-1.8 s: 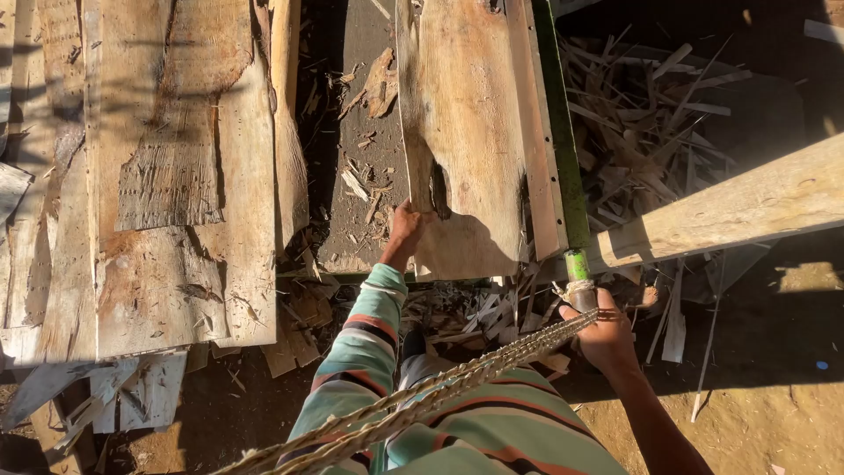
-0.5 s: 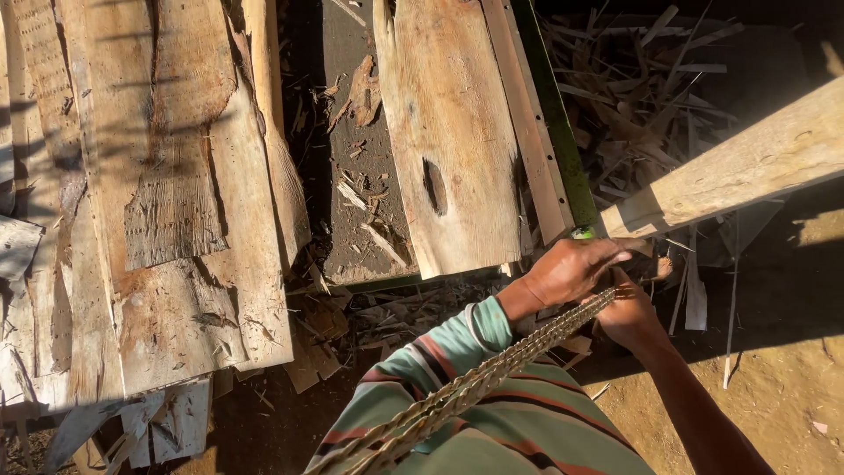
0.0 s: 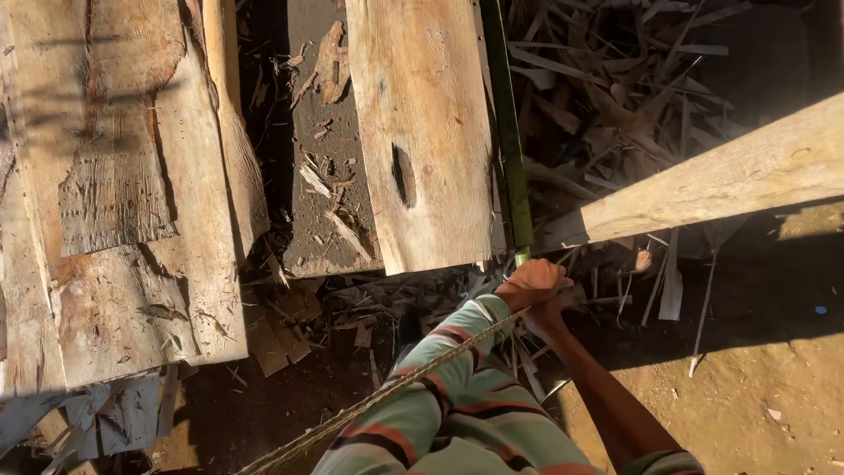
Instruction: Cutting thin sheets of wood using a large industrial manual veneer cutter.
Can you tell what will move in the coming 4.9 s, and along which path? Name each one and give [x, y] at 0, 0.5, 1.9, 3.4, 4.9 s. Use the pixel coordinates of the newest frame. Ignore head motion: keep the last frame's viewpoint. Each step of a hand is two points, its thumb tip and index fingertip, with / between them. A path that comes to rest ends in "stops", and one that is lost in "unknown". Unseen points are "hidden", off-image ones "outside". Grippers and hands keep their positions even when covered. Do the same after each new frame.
thin wood veneer sheet with knot hole: [422, 125] [413, 125] [399, 124] [385, 159] [360, 215]
green cutter blade arm with handle: [508, 145] [524, 151] [501, 158] [501, 158] [492, 165]
left hand: [573, 297]/[557, 293] [431, 256]/[395, 231] [403, 293]/[398, 257] [377, 285]/[378, 276] [278, 389]/[305, 353]
right hand: [543, 325]/[550, 304] [544, 331]/[557, 330] [482, 323]/[472, 314] [476, 309]/[481, 298] [552, 380]/[539, 370]

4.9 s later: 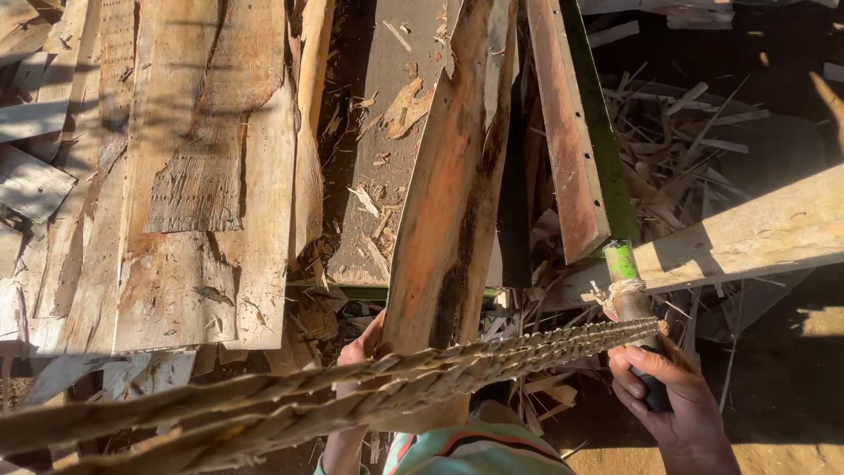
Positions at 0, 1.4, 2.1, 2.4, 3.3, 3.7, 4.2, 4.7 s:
thin wood veneer sheet with knot hole: [446, 198] [451, 207] [493, 152] [492, 132] [494, 140] [497, 145] [475, 194] [463, 216]
green cutter blade arm with handle: [591, 152] [584, 161] [580, 160] [583, 158] [590, 162] [587, 177] [590, 195] [580, 217]
left hand: [355, 337]/[381, 311] [405, 321]/[409, 289] [465, 246]/[462, 229] [469, 222]/[465, 206] [473, 218]/[467, 198] [478, 214]/[466, 200] [451, 280]/[441, 266] [438, 332]/[433, 311]
right hand: [634, 348]/[618, 343] [621, 355]/[614, 336] [598, 348]/[603, 318] [603, 348]/[614, 320] [598, 341]/[617, 326] [590, 343]/[599, 336] [628, 363]/[603, 339] [493, 316]/[501, 304]

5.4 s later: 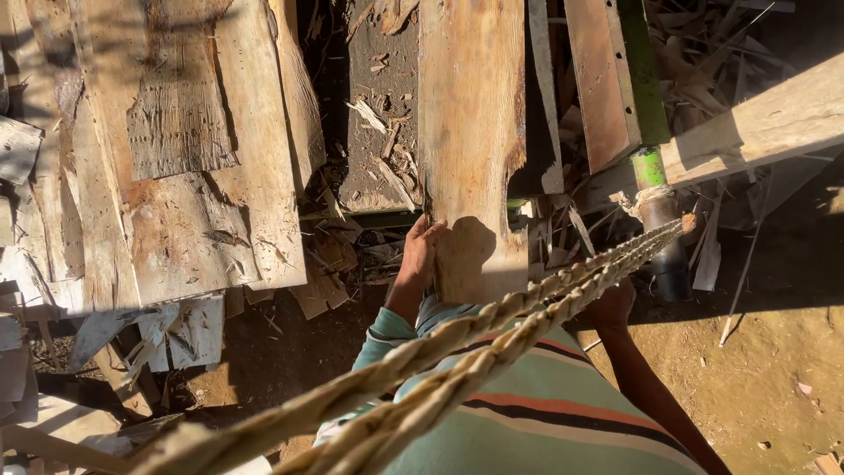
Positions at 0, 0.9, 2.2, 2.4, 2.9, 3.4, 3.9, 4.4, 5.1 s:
thin wood veneer sheet with knot hole: [471, 132] [461, 103] [285, 168] [247, 190] [296, 151] [325, 141] [332, 149] [320, 118] [456, 77]
green cutter blade arm with handle: [626, 86] [626, 86] [626, 86] [611, 63] [610, 57] [660, 26] [594, 70] [635, 45] [637, 38]
left hand: [443, 223]/[444, 215] [403, 223]/[404, 208] [299, 236]/[289, 230] [229, 234]/[218, 235] [246, 181]/[231, 178] [250, 164]/[246, 167] [271, 187]/[265, 188] [357, 162]/[326, 165] [469, 223]/[440, 214]
right hand: [586, 274]/[597, 262] [516, 279]/[523, 246] [570, 247]/[577, 232] [683, 216]/[636, 212] [630, 271]/[639, 226] [666, 244]/[678, 214] [608, 266]/[619, 259] [638, 252]/[641, 250] [638, 251]/[640, 221]

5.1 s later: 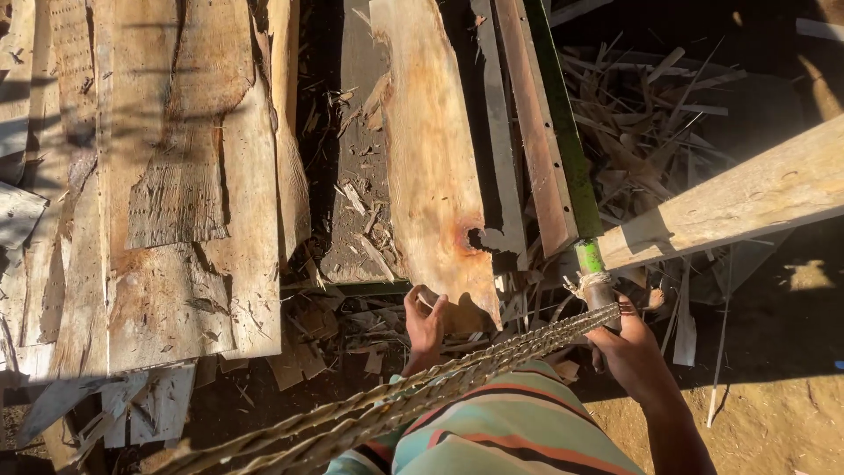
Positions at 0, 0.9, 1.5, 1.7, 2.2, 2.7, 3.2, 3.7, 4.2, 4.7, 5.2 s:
thin wood veneer sheet with knot hole: [433, 158] [479, 123] [486, 130] [486, 134] [489, 136] [484, 119] [490, 121] [484, 127] [484, 127] [476, 114] [469, 126]
green cutter blade arm with handle: [558, 152] [565, 148] [562, 164] [567, 161] [566, 169] [561, 155] [572, 151] [567, 157] [558, 160] [558, 144] [568, 145]
left hand: [442, 291]/[417, 280] [472, 233]/[473, 224] [484, 224]/[461, 206] [482, 224]/[462, 206] [487, 218]/[472, 206] [498, 215]/[473, 220] [516, 221]/[508, 210] [668, 294]/[648, 295] [538, 246]/[528, 226] [472, 223]/[437, 196] [452, 228]/[443, 226]
right hand: [591, 327]/[595, 297] [589, 325]/[603, 291] [582, 326]/[604, 279] [592, 327]/[611, 281] [583, 324]/[608, 280] [583, 326]/[602, 283] [592, 319]/[607, 280] [591, 327]/[596, 328] [574, 329]/[579, 333] [582, 332]/[587, 340] [585, 332]/[593, 318]

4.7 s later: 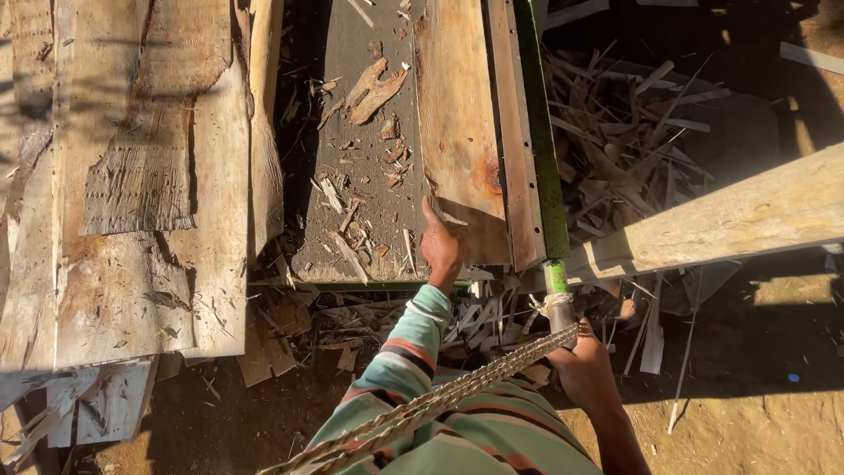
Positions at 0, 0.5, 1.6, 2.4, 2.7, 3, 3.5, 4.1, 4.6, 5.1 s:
thin wood veneer sheet with knot hole: [459, 119] [450, 133] [440, 181] [441, 168] [450, 171] [456, 163] [457, 146] [461, 143] [460, 144] [463, 152]
green cutter blade arm with handle: [538, 158] [549, 161] [550, 174] [550, 174] [550, 174] [547, 168] [542, 173] [544, 171] [543, 170] [547, 177]
left hand: [451, 228]/[417, 200] [429, 235]/[420, 232] [435, 273]/[431, 280] [429, 304]/[412, 262] [427, 293]/[422, 266] [432, 291]/[420, 245] [435, 265]/[422, 221] [437, 248]/[423, 204] [434, 250]/[422, 207] [438, 260]/[423, 217]
right hand: [553, 350]/[558, 357] [556, 350]/[565, 335] [545, 365]/[541, 356] [509, 320]/[510, 308] [528, 313]/[515, 307] [606, 313]/[582, 301] [557, 352]/[567, 320] [560, 349]/[570, 310] stops

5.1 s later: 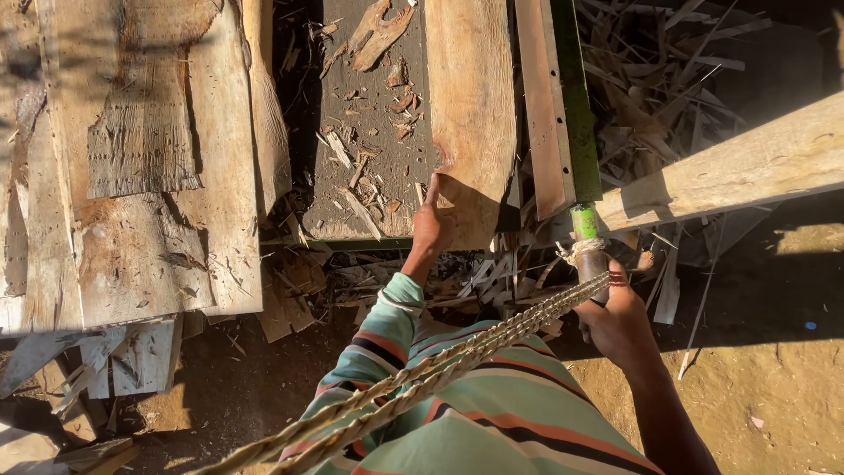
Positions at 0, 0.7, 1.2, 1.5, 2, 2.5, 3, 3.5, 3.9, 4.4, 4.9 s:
thin wood veneer sheet with knot hole: [472, 99] [469, 92] [468, 77] [445, 92] [458, 100] [465, 105] [464, 96] [452, 107] [437, 116] [386, 155] [117, 241]
green cutter blade arm with handle: [567, 119] [571, 118] [565, 101] [551, 95] [561, 106] [572, 120] [575, 118] [577, 121] [551, 120] stops
left hand: [446, 218]/[430, 173] [452, 203]/[440, 200] [459, 226]/[458, 198] [472, 253]/[446, 210] [487, 253]/[483, 258] [517, 234]/[518, 234] [499, 226]/[493, 234] [470, 226]/[464, 229] [455, 229]/[464, 233] [408, 241]/[418, 237] [187, 324]/[206, 316]
right hand: [577, 298]/[591, 264] [580, 308]/[598, 267] [575, 302]/[584, 273] [575, 305]/[579, 268] [572, 295]/[579, 274] [576, 299]/[586, 264] [581, 298]/[589, 266] [586, 296]/[595, 263] [627, 288]/[582, 278] [498, 321]/[490, 309] [356, 304]/[344, 282]

